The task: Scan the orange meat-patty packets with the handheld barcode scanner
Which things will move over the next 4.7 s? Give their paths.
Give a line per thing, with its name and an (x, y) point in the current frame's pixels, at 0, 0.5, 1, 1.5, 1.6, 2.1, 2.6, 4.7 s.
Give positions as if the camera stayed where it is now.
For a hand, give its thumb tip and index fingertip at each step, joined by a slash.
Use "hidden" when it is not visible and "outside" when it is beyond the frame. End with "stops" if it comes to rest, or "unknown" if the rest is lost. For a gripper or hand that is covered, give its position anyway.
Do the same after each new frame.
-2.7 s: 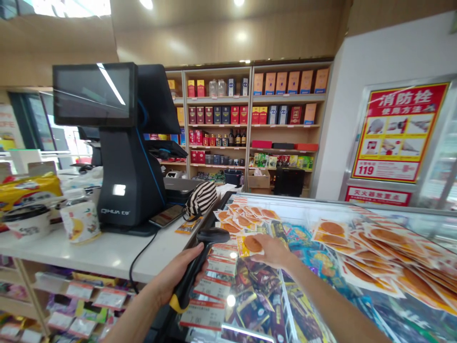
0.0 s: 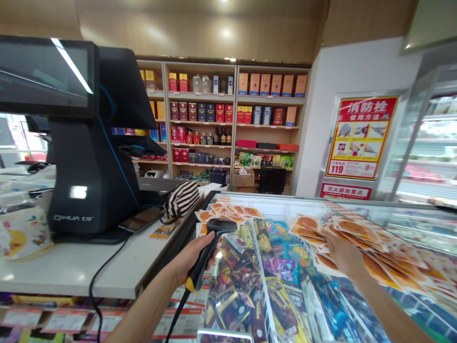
black and yellow barcode scanner: (206, 250) (214, 233) (214, 234) (224, 241) (224, 241) (229, 241) (220, 238) (168, 237)
orange meat-patty packet: (251, 212) (251, 212) (250, 212) (271, 214) (275, 214) (280, 215) (311, 220) hidden
left hand: (214, 233)/(218, 245) (220, 217)/(224, 229) (217, 219)/(223, 229) (227, 222)/(232, 235) (228, 222)/(232, 237) (234, 221)/(239, 235) (227, 218)/(233, 231) (171, 226)/(177, 239)
right hand: (328, 238)/(322, 232) (275, 222)/(274, 212) (256, 218)/(252, 215) (284, 212)/(280, 214) (288, 213)/(283, 215) (293, 215)/(288, 216) (318, 217)/(315, 218) unknown

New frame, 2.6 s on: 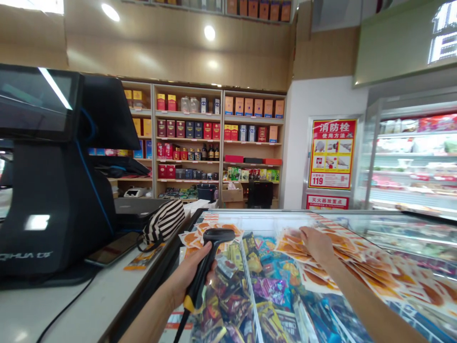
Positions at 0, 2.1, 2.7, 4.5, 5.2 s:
black and yellow barcode scanner: (204, 264) (146, 268) (169, 290) (219, 275) (208, 263)
orange meat-patty packet: hidden hidden (241, 282) (268, 252) (292, 243)
left hand: (212, 241)/(218, 254) (151, 255)/(157, 269) (177, 266)/(182, 289) (228, 255)/(230, 272) (215, 240)/(216, 258)

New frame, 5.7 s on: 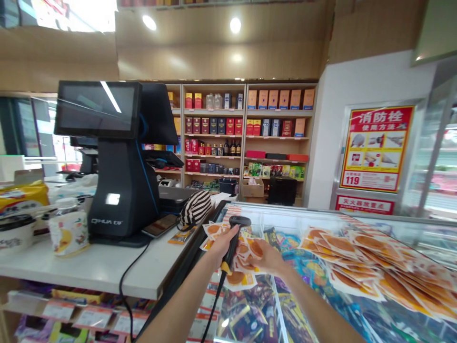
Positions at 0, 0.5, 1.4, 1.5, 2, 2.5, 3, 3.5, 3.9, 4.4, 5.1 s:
black and yellow barcode scanner: (233, 242) (234, 249) (246, 251) (240, 251) (222, 252) (201, 258) (215, 257) (242, 255) (254, 250) (245, 247) (221, 251)
orange meat-patty packet: (256, 250) (285, 237) (315, 227) (334, 218) (332, 242) hidden hidden hidden hidden hidden hidden
orange meat-patty packet: hidden hidden hidden hidden (251, 260) (235, 255) (260, 237) (288, 233) (297, 234) (320, 222) (343, 244)
left hand: (238, 224)/(240, 237) (239, 232)/(244, 247) (253, 235)/(256, 249) (249, 235)/(252, 248) (230, 235)/(231, 250) (209, 241)/(213, 257) (222, 239)/(227, 252) (248, 238)/(253, 252) (260, 233)/(265, 247) (252, 231)/(256, 246) (228, 234)/(232, 246)
right hand: (253, 260)/(253, 242) (296, 231)/(288, 231) (329, 223)/(317, 221) (342, 222)/(335, 219) (328, 241)/(329, 239) (238, 254)/(238, 247) (274, 231)/(271, 232) (304, 232)/(300, 231) (311, 233)/(307, 232) (335, 225)/(332, 223) (297, 243)/(295, 237)

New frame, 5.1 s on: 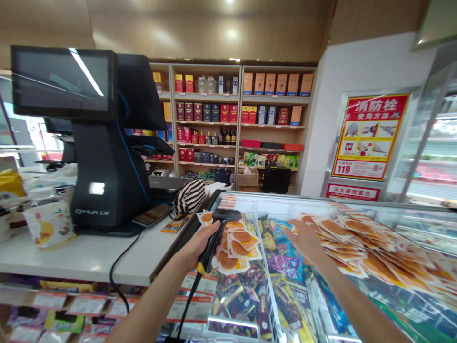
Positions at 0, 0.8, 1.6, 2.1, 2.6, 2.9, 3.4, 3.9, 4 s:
black and yellow barcode scanner: (214, 239) (217, 243) (232, 241) (235, 235) (214, 239) (204, 240) (185, 245) (203, 243) (209, 244)
orange meat-patty packet: (245, 239) (255, 241) (289, 214) (333, 227) hidden hidden hidden hidden hidden
orange meat-patty packet: (241, 249) (241, 249) (241, 249) (241, 249) (241, 249) (241, 249) (242, 246) (266, 224) (269, 224)
left hand: (221, 222)/(226, 233) (224, 224)/(227, 238) (240, 225)/(243, 237) (239, 219)/(241, 232) (221, 222)/(225, 233) (212, 224)/(214, 236) (194, 228)/(196, 245) (210, 227)/(215, 240) (217, 226)/(221, 240)
right hand: (289, 229)/(288, 224) (265, 233)/(260, 233) (305, 217)/(299, 217) (339, 226)/(334, 222) unknown

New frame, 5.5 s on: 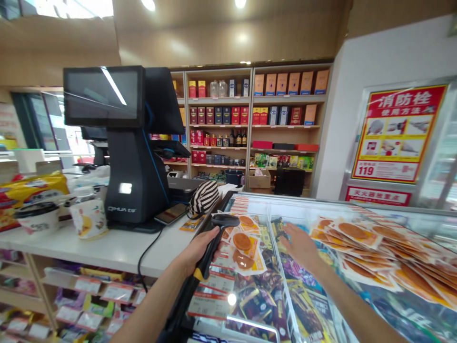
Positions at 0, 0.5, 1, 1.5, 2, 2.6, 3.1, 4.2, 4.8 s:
black and yellow barcode scanner: (211, 244) (193, 257) (220, 247) (249, 244) (244, 240) (215, 244) (199, 252) (246, 242) (238, 238)
orange meat-patty packet: (242, 242) (263, 237) (282, 233) (301, 229) (343, 205) hidden hidden hidden hidden
orange meat-patty packet: (243, 260) (243, 260) (243, 260) (243, 260) (243, 260) (243, 260) (243, 259) (294, 229) (363, 224)
left hand: (219, 227)/(222, 242) (198, 233)/(204, 244) (230, 229)/(233, 242) (255, 229)/(257, 250) (251, 225)/(253, 240) (225, 228)/(227, 243) (209, 234)/(212, 251) (254, 228)/(257, 241) (245, 224)/(249, 236)

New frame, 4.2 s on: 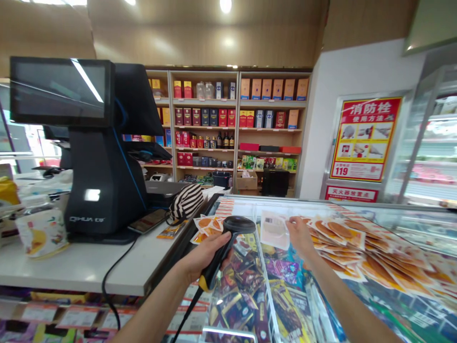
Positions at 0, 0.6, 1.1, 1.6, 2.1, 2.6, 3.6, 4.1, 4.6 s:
black and yellow barcode scanner: (222, 249) (215, 245) (196, 250) (192, 252) (205, 247) (227, 250) (227, 248) (220, 247) (187, 251)
orange meat-patty packet: (275, 231) (336, 221) hidden hidden hidden hidden hidden hidden hidden
orange meat-patty packet: hidden hidden (227, 229) (219, 231) (256, 222) (280, 222) (281, 225) (279, 222) (280, 234)
left hand: (230, 233)/(233, 246) (223, 229)/(226, 241) (203, 231)/(208, 244) (198, 232)/(205, 248) (212, 228)/(216, 244) (235, 233)/(238, 247) (234, 232)/(238, 247) (230, 233)/(233, 248) (197, 233)/(198, 254)
right hand: (287, 221)/(287, 223) (338, 220)/(337, 217) (278, 226)/(278, 219) (225, 237)/(224, 232) (270, 221)/(267, 219) (295, 221)/(292, 217) (297, 222)/(295, 218) (291, 222)/(285, 214) (288, 241)/(281, 237)

